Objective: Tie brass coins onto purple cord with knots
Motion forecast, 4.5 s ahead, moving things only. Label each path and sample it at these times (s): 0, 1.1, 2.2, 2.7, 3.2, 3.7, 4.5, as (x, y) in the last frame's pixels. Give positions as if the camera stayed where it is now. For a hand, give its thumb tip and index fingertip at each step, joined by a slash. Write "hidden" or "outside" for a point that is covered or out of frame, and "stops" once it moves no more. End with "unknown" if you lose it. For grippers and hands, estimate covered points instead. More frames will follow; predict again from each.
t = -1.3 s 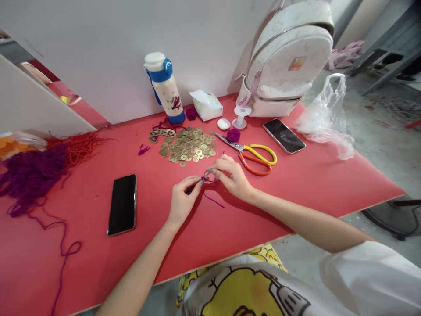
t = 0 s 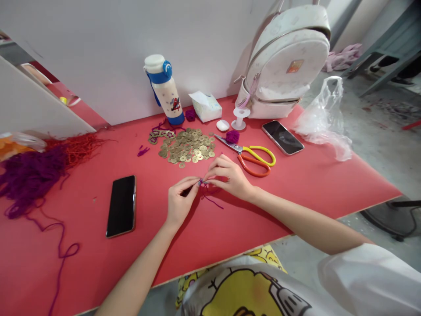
right hand: (205, 180)/(203, 181) (206, 177)/(207, 180) (208, 180)/(209, 178) (207, 185)/(202, 175) (235, 137)/(227, 141) (225, 151)/(221, 145) (200, 188)/(198, 181)

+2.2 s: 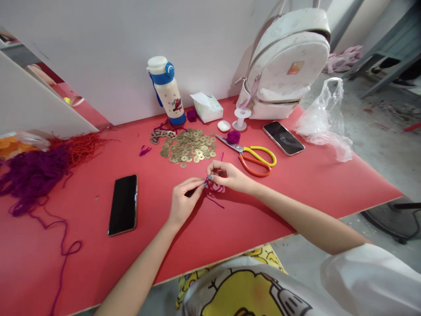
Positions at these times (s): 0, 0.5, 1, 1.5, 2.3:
short purple cord: (209, 184) (208, 187) (211, 181) (208, 179) (199, 180)
left hand: (205, 185)/(210, 185) (205, 185)/(210, 184) (203, 184)/(208, 184) (199, 181)/(202, 181) (197, 178)/(200, 179)
right hand: (209, 179)/(210, 178) (208, 185)/(203, 174) (236, 137)/(228, 141) (226, 151)/(222, 145) (201, 187)/(199, 181)

